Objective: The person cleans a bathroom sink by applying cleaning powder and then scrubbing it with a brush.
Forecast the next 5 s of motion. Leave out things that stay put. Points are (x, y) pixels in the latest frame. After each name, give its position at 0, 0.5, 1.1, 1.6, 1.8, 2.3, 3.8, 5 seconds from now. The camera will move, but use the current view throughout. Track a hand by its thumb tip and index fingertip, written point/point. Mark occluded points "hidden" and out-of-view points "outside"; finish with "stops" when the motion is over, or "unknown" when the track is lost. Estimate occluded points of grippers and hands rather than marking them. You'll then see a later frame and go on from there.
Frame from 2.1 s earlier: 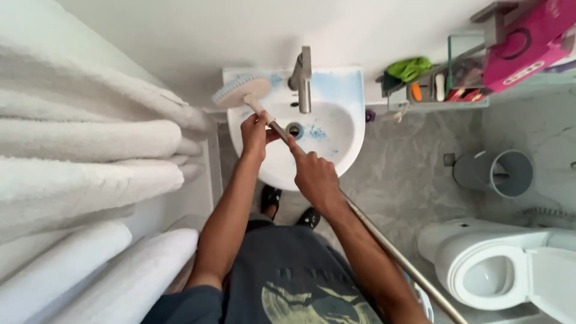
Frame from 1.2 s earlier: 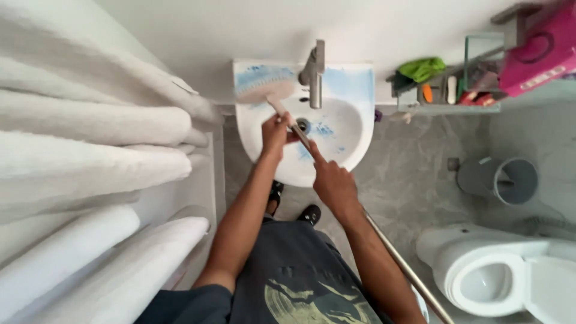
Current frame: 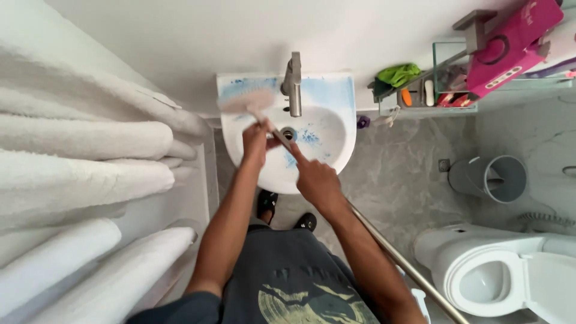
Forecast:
long-handled scrub brush: (249, 103) (254, 82) (245, 83) (241, 95) (247, 83) (248, 112) (287, 98) (323, 83)
left hand: (268, 120)/(273, 124) (273, 100)/(278, 105) (263, 104)/(268, 108) (259, 116)/(262, 116) (265, 103)/(270, 106) (269, 128)/(274, 132) (300, 122)/(305, 124) (332, 107)/(333, 110)
right hand: (301, 167)/(295, 139) (302, 152)/(298, 125) (299, 159)/(289, 129) (297, 168)/(288, 139) (297, 157)/(291, 129) (307, 181)/(299, 152) (339, 180)/(329, 149) (354, 164)/(356, 139)

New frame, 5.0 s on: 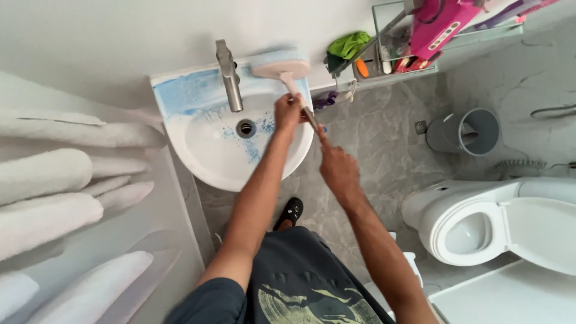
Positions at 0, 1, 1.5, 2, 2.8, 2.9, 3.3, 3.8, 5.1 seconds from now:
long-handled scrub brush: (284, 71) (298, 74) (301, 74) (272, 87) (263, 92) (279, 81) (237, 102) (273, 69) (212, 87)
left hand: (299, 95)/(302, 98) (312, 90)/(316, 96) (315, 88)/(320, 95) (289, 103)/(295, 106) (283, 111)/(285, 111) (296, 103)/(299, 103) (259, 120)/(264, 121) (286, 91)/(291, 94) (232, 108)/(235, 108)
right hand: (325, 152)/(324, 125) (348, 147)/(339, 118) (347, 147)/(342, 121) (329, 154)/(321, 128) (322, 163)/(312, 137) (330, 157)/(323, 130) (302, 168)/(291, 143) (315, 152)/(311, 123) (261, 166)/(254, 138)

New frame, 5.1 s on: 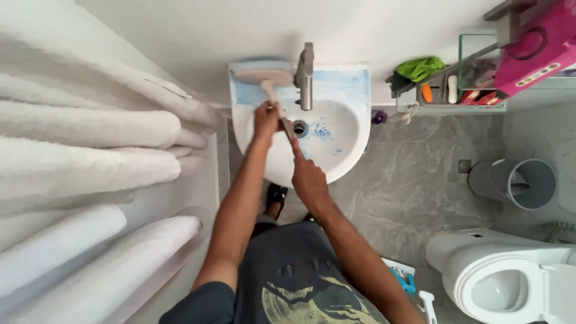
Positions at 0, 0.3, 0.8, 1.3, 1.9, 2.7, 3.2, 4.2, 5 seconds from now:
long-handled scrub brush: (265, 78) (243, 75) (250, 81) (257, 112) (256, 116) (302, 148) (316, 143) (294, 141) (287, 127)
left hand: (277, 103)/(279, 103) (259, 102)/(264, 104) (266, 106)/(271, 109) (282, 126)/(285, 126) (279, 124)/(286, 126) (322, 151)/(328, 152) (335, 152)/(330, 145) (319, 151)/(324, 153) (319, 149)/(314, 143)
right hand: (297, 162)/(296, 134) (293, 163)/(283, 133) (303, 168)/(292, 136) (324, 164)/(309, 136) (324, 166)/(307, 142) (373, 195)/(357, 174) (375, 168)/(358, 150) (351, 181)/(337, 159) (347, 179)/(329, 156)

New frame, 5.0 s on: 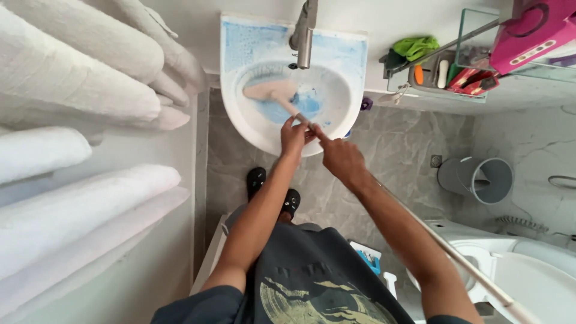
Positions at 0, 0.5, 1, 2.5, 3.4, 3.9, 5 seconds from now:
long-handled scrub brush: (273, 92) (285, 74) (314, 82) (264, 103) (267, 108) (289, 89) (313, 81)
left hand: (305, 121)/(300, 116) (320, 117)/(322, 118) (326, 122)/(322, 116) (298, 116)/(303, 116) (296, 113)/(301, 116) (305, 102)/(315, 107) (331, 95)/(339, 110)
right hand: (331, 152)/(316, 126) (338, 149)/(328, 122) (357, 157)/(351, 129) (323, 139)/(312, 125) (331, 143)/(318, 126) (331, 142)/(327, 118) (355, 142)/(350, 116)

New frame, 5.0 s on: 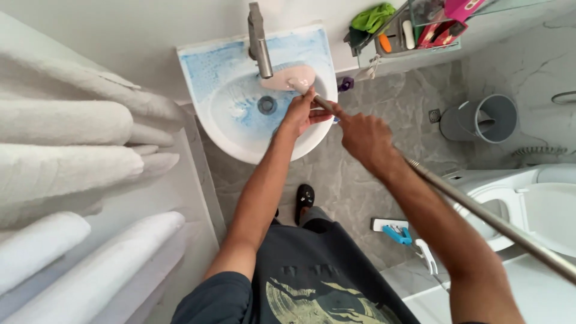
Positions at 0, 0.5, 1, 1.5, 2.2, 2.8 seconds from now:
long-handled scrub brush: (290, 80) (293, 104) (299, 101) (265, 97) (271, 125) (248, 106)
left hand: (311, 87)/(323, 99) (314, 119)/(308, 110) (336, 109)/(333, 105) (306, 118)/(306, 113) (329, 124)/(325, 116) (302, 112)/(300, 105)
right hand: (346, 127)/(335, 103) (349, 122)/(336, 112) (364, 123)/(340, 110) (330, 130)/(317, 116) (351, 122)/(333, 113) (320, 119)/(306, 107)

